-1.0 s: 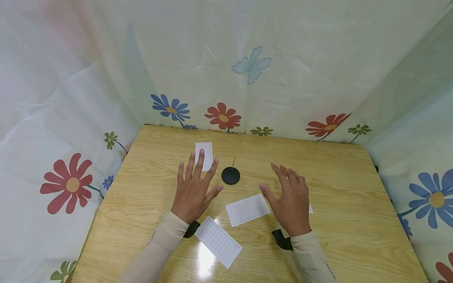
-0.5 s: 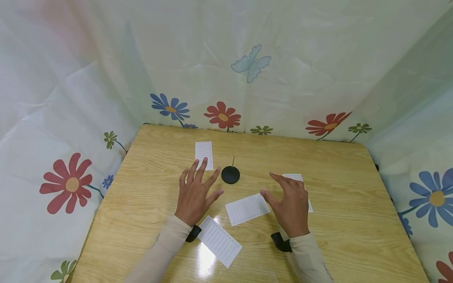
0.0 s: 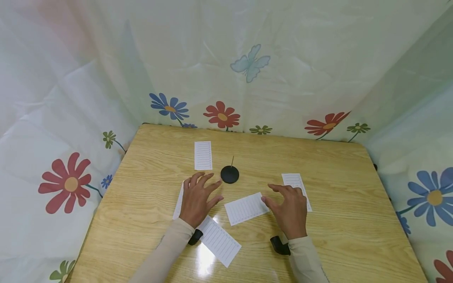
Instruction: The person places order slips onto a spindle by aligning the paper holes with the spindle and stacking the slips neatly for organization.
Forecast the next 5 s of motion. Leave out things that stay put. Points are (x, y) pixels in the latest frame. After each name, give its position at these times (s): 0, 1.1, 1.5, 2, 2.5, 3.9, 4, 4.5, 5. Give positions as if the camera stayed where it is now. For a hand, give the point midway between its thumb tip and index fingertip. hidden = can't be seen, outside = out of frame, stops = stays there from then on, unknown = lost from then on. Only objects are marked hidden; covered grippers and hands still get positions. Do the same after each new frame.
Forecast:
white lined order slip: (246, 208) (246, 208) (246, 208) (245, 208) (244, 204) (241, 187) (241, 185) (238, 182) (236, 177)
left hand: (232, 189) (239, 203) (239, 204) (239, 205) (238, 202) (234, 190) (233, 190) (230, 188) (228, 184)
right hand: (275, 193) (275, 206) (273, 207) (273, 207) (273, 203) (270, 178) (269, 176) (266, 172) (263, 166)

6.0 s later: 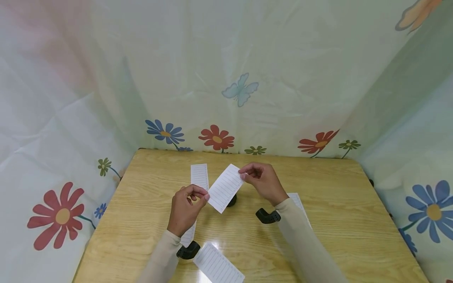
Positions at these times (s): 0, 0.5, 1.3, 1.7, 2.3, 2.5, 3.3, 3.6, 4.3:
white lined order slip: (225, 188) (222, 190) (221, 191) (221, 190) (221, 190) (221, 190) (219, 191) (219, 193) (219, 198)
right hand: (250, 174) (247, 174) (244, 174) (244, 174) (245, 174) (244, 175) (242, 176) (243, 178) (243, 184)

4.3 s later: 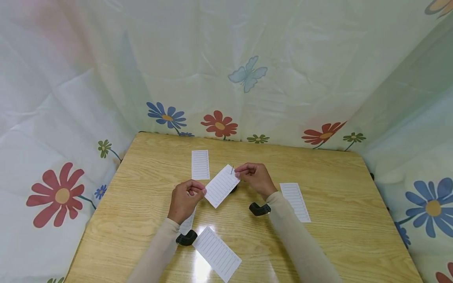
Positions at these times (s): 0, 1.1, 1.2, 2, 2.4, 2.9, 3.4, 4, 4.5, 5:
left hand: (215, 189) (214, 197) (214, 197) (214, 198) (215, 198) (215, 200) (216, 215) (217, 229) (218, 232) (219, 234)
right hand: (245, 173) (243, 181) (242, 181) (243, 182) (246, 183) (251, 185) (251, 207) (247, 245) (245, 256) (244, 257)

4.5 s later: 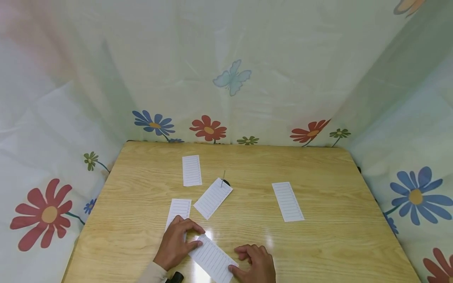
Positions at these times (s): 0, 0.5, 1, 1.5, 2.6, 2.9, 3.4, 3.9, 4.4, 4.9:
white lined order slip: (213, 260) (213, 260) (213, 260) (212, 259) (218, 254) (219, 251) (221, 247) (223, 240) (224, 234) (224, 227)
left hand: (213, 238) (214, 240) (214, 242) (214, 243) (214, 237) (216, 235) (216, 234) (216, 231) (215, 225) (214, 221)
right hand: (242, 260) (240, 261) (242, 261) (242, 261) (247, 251) (251, 248) (252, 243) (254, 235) (253, 226) (253, 217)

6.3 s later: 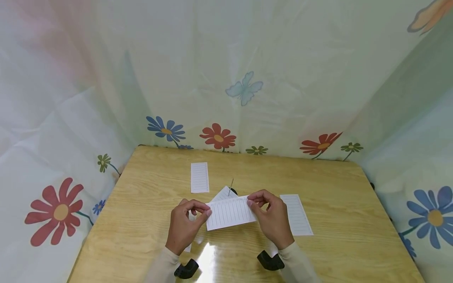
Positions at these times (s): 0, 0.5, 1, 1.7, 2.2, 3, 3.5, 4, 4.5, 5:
white lined order slip: (231, 212) (230, 207) (229, 202) (226, 194) (225, 189) (224, 187) (224, 188) stops
left hand: (220, 210) (221, 206) (220, 202) (218, 197) (218, 193) (218, 191) (218, 193) stops
right hand: (258, 201) (257, 194) (255, 186) (250, 176) (248, 171) (244, 168) (244, 170) stops

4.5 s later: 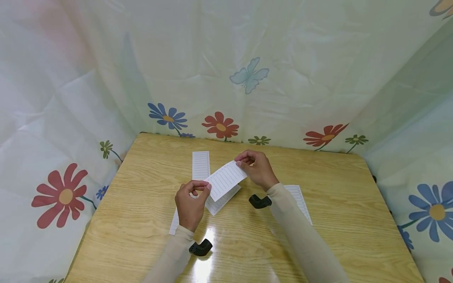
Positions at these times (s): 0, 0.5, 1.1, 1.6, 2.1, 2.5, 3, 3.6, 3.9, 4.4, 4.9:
white lined order slip: (226, 180) (225, 182) (224, 185) (222, 189) (222, 191) stops
left hand: (219, 184) (219, 185) (218, 188) (217, 193) (217, 194) (216, 197) (217, 198) (217, 200) (217, 201) (213, 201) (195, 207)
right hand: (246, 162) (246, 163) (244, 167) (242, 172) (242, 175) (242, 177) (240, 176) (240, 175) (240, 176) (243, 171) (244, 159)

